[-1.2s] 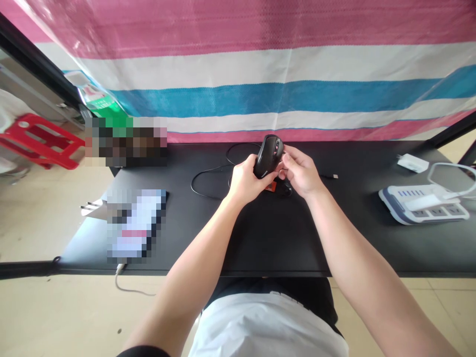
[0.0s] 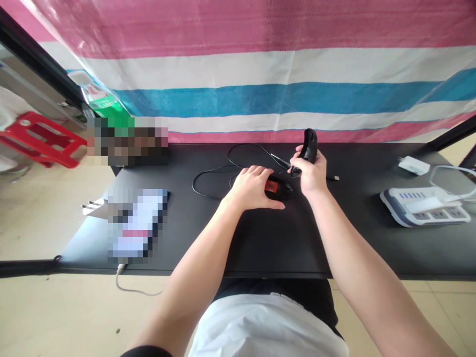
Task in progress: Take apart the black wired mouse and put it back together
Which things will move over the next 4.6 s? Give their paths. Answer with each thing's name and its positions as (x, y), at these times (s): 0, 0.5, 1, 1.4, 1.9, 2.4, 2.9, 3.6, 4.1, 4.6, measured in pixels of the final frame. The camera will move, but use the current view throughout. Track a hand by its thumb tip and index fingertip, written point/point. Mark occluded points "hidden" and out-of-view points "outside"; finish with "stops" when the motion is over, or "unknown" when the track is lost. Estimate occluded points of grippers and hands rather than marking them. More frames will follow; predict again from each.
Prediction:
black mouse top shell: (308, 149) (285, 159) (277, 172) (291, 158) (292, 155) (289, 156) (287, 157) (286, 147) (273, 153) (270, 155)
wired mouse base with circuit board: (272, 186) (270, 187) (261, 180) (265, 163) (267, 158) (258, 159) (246, 164) (252, 161) (257, 159) (258, 158)
left hand: (282, 206)/(273, 174) (266, 199)/(271, 178) (267, 192)/(266, 180) (261, 169)/(260, 162) (274, 162)/(270, 164) (263, 158)/(256, 159) (240, 149)/(250, 159) (257, 150)/(255, 155) (273, 163)/(262, 159) (271, 163)/(263, 160)
right hand: (290, 159)/(298, 152) (273, 177)/(283, 165) (268, 195)/(274, 172) (273, 174)/(284, 160) (270, 169)/(284, 159) (271, 166)/(281, 160) (277, 164)/(287, 156) (278, 157)/(284, 150) (272, 160)/(269, 158) (268, 166)/(268, 157)

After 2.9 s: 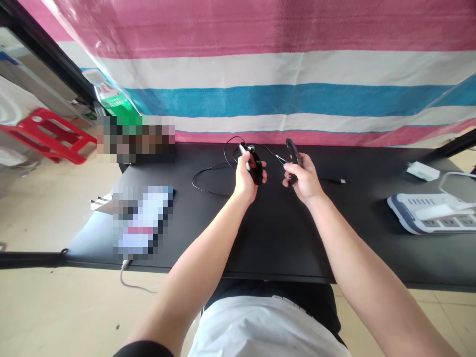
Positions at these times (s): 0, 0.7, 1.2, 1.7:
black mouse top shell: (293, 159) (293, 148) (280, 154) (276, 156)
wired mouse base with circuit board: (253, 164) (260, 161) (264, 160) (265, 159)
left hand: (247, 149)/(256, 160) (264, 151)/(261, 156) (280, 164)/(269, 159) (278, 164)/(269, 160)
right hand: (283, 165)/(293, 158) (286, 158)/(291, 151) (280, 160)/(275, 159) (275, 167)/(274, 158)

